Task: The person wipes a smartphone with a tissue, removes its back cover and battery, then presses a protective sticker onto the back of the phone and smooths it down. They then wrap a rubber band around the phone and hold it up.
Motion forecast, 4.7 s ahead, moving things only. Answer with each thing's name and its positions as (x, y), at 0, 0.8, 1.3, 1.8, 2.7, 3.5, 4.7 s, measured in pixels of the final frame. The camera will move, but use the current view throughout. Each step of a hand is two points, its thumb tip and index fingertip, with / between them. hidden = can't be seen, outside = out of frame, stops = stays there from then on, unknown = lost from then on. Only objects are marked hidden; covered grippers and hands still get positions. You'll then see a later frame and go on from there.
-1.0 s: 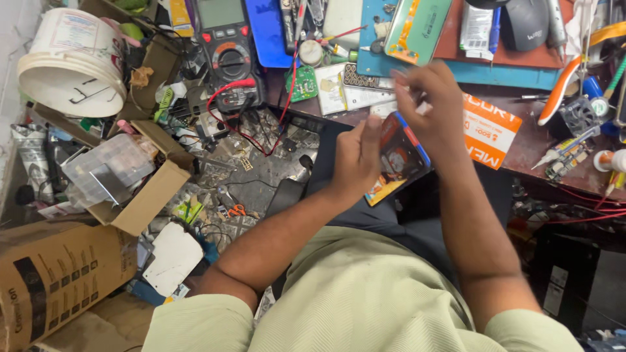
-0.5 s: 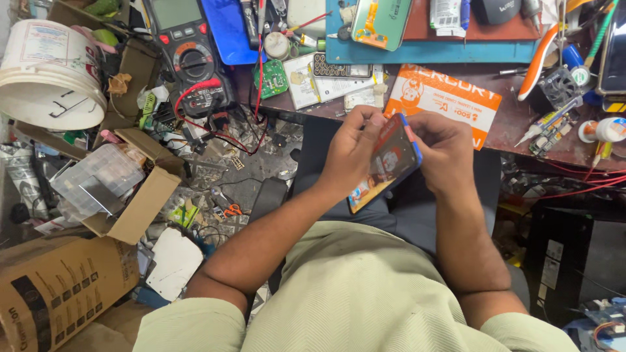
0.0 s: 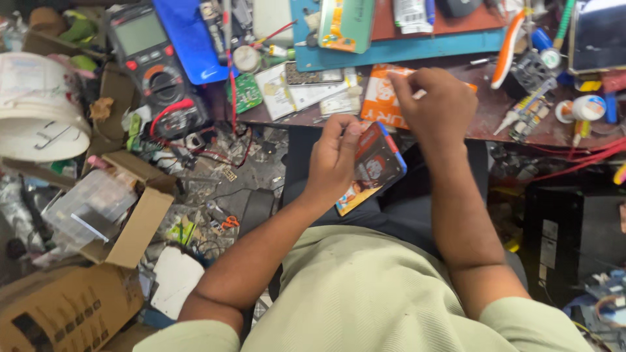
blue Vivo smartphone: (371, 168) (364, 192) (372, 204) (362, 195) (352, 158) (257, 108) (378, 164)
red rubber band: hidden (374, 152) (379, 172) (410, 163) (421, 145) (296, 189) (388, 181)
left hand: (355, 128)/(358, 128) (364, 151)/(361, 151) (378, 173)/(373, 168) (366, 165)/(359, 163) (362, 142)/(338, 146) (200, 88)/(233, 68) (368, 141)/(369, 131)
right hand: (395, 79)/(403, 85) (390, 146)/(375, 142) (381, 175)/(371, 159) (468, 163)/(455, 147) (404, 159)/(405, 131) (317, 241)/(329, 226) (387, 155)/(392, 142)

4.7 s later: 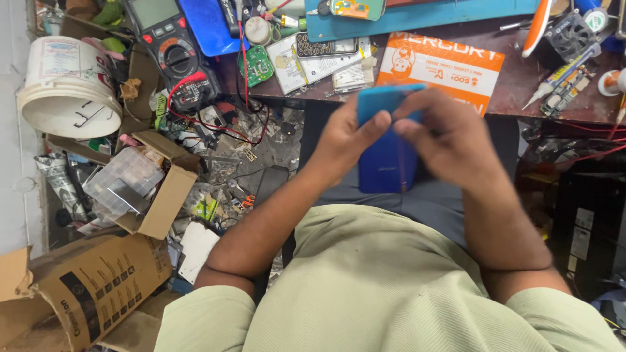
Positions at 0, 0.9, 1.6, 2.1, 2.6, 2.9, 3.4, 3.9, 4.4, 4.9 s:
blue Vivo smartphone: (389, 139) (351, 120) (376, 137) (343, 139) (350, 153) (353, 174) (356, 152) (360, 146) (379, 135) (371, 145)
red rubber band: (400, 156) (358, 120) (379, 143) (338, 144) (347, 155) (348, 178) (351, 154) (355, 152) (377, 143) (365, 166)
green rubber band: hidden hidden hidden hidden (372, 84) (402, 119) (409, 141) (395, 140) (412, 115) (385, 127)
left hand: (379, 114)/(382, 105) (308, 82)/(332, 88) (363, 100)/(378, 101) (321, 70)/(345, 92) (353, 82)/(361, 81) (383, 110)/(387, 112) (351, 97)/(353, 103) (364, 103)/(356, 106) (381, 112)/(375, 105) (397, 145)/(385, 91)
right hand: (399, 129)/(405, 116) (395, 157)/(397, 153) (284, 34)/(298, 29) (318, 22)/(325, 20) (382, 76)/(386, 81) (475, 84)/(452, 127) (402, 137)/(395, 126) (378, 136)/(386, 117) (382, 132)/(410, 95) (371, 153)/(386, 118)

